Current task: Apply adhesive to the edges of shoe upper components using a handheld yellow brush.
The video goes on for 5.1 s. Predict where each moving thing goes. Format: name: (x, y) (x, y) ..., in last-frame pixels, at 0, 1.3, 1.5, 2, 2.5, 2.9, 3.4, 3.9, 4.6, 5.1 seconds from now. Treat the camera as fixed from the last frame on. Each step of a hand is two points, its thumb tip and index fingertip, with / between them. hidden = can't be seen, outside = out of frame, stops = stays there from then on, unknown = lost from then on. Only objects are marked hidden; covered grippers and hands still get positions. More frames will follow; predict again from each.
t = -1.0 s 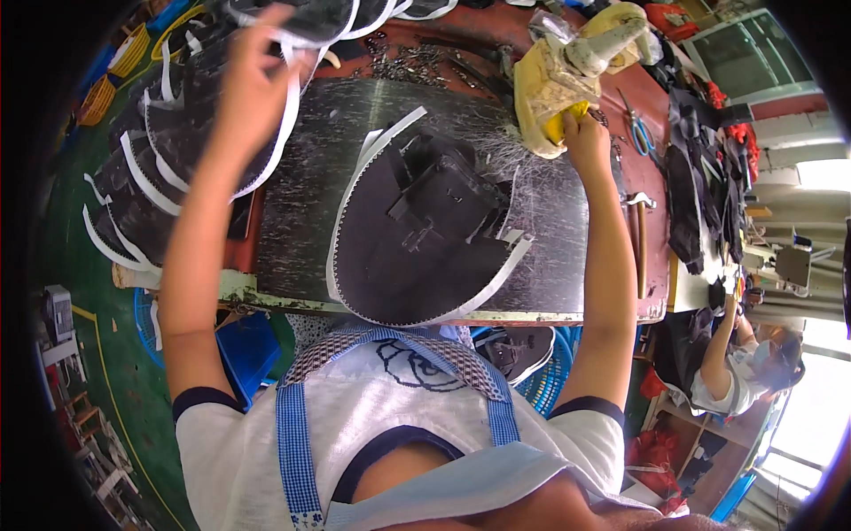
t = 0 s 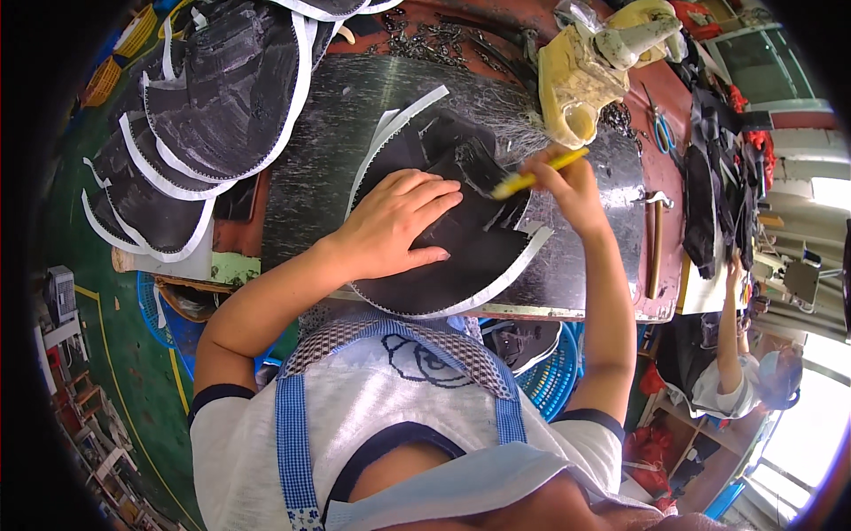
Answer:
yellow glue brush: (539, 173) (595, 137) (515, 206) (423, 146) (474, 226) (581, 200) (610, 122) (500, 127) (477, 151) (594, 115)
black shoe upper with white trim: (445, 219) (452, 213) (444, 211) (436, 212) (436, 200) (450, 168) (296, 10) stops
black shoe upper with white trim: hidden hidden hidden (428, 290) (428, 290) (428, 290) (428, 290) (449, 210) (450, 215) (445, 217)
left hand: (442, 250)/(458, 196) (408, 242)/(384, 144) (407, 249)/(386, 153) (357, 203)/(365, 192) (367, 200)/(361, 188) (369, 136)/(363, 121) (395, 166)/(408, 110) (449, 235)/(469, 184) (406, 213)/(398, 140) (397, 225)/(400, 162)
right hand: (534, 163)/(530, 167) (601, 133)/(588, 142) (528, 199)/(523, 202) (429, 159)/(426, 155) (477, 238)/(464, 224) (591, 197)/(575, 200) (614, 117)/(604, 126) (499, 116)/(504, 112) (472, 155)/(479, 156) (600, 106)/(599, 116)

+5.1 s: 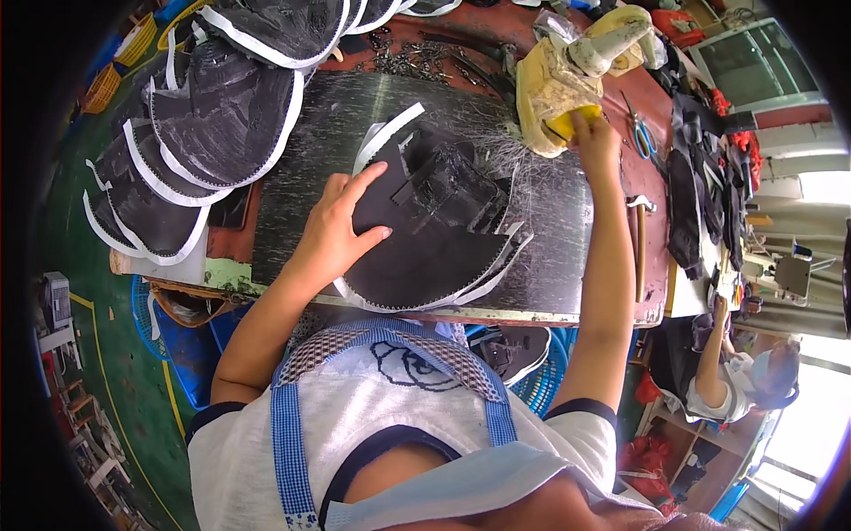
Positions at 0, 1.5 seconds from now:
yellow glue brush: (570, 122) (472, 173)
black shoe upper with white trim: (425, 223) (430, 196)
left hand: (380, 232)/(382, 172) (362, 192)/(359, 186)
right hand: (575, 113)/(576, 122) (465, 199)/(460, 191)

